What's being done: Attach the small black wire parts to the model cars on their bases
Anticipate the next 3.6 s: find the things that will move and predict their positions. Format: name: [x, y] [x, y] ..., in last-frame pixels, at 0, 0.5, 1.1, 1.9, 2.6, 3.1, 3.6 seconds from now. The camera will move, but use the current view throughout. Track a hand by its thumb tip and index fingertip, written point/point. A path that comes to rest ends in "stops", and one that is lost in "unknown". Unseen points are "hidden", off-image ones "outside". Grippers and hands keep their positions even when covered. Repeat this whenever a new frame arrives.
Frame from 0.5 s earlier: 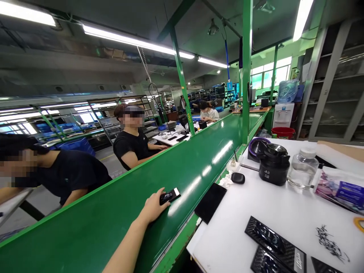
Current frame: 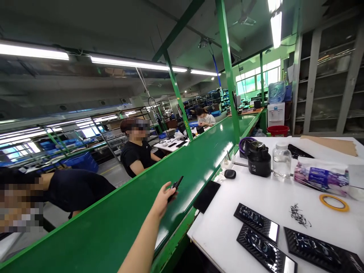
black model car on carbon-pattern base: [175, 188] [315, 189] outside outside outside [363, 234] outside
left hand: [176, 187]/[172, 182] [304, 190]/[306, 180] [359, 245]/[346, 201] [358, 245]/[342, 202] [359, 245]/[347, 206] [344, 243]/[332, 206] outside

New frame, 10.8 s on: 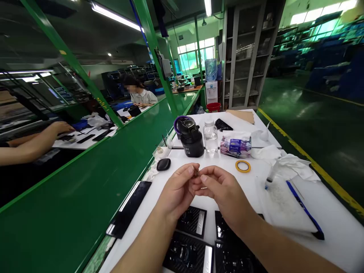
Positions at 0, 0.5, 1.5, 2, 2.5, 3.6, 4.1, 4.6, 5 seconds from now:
small black wire part: [198, 174] [202, 173] [208, 185] [211, 188] [211, 185] [206, 181] stops
left hand: [195, 168]/[198, 168] [202, 172]/[202, 171] [204, 188]/[205, 189] [212, 192]/[211, 189] [208, 190]/[209, 189] [200, 183]/[205, 185] [200, 184]/[205, 186] [202, 185]/[206, 188] [204, 185]/[208, 189]
right hand: [199, 175]/[199, 178] [201, 175]/[201, 180] [208, 188]/[210, 188] unknown

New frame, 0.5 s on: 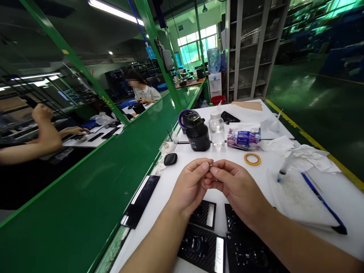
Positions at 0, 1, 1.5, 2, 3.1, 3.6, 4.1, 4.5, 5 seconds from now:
small black wire part: [210, 166] [216, 178] [220, 181] [220, 178] [214, 174] [214, 175] [214, 174] [216, 176] [197, 156]
left hand: [210, 165]/[210, 163] [213, 181]/[214, 182] [221, 185]/[220, 182] [217, 183]/[218, 182] [209, 176]/[214, 178] [209, 177]/[214, 179] [210, 178]/[215, 181] [212, 178]/[217, 182] [194, 158]/[195, 157]
right hand: [209, 168]/[210, 173] [217, 181]/[219, 181] unknown

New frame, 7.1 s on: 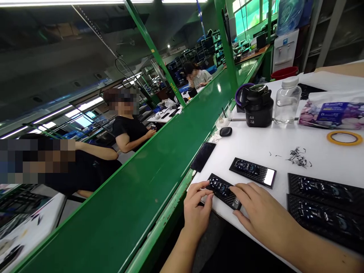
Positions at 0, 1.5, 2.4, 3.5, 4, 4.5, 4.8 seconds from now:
small black wire part: [213, 193] [221, 186] hidden hidden hidden hidden hidden
left hand: [210, 193]/[214, 194] [220, 186]/[219, 181] [224, 193]/[221, 183] [220, 188]/[218, 175] stops

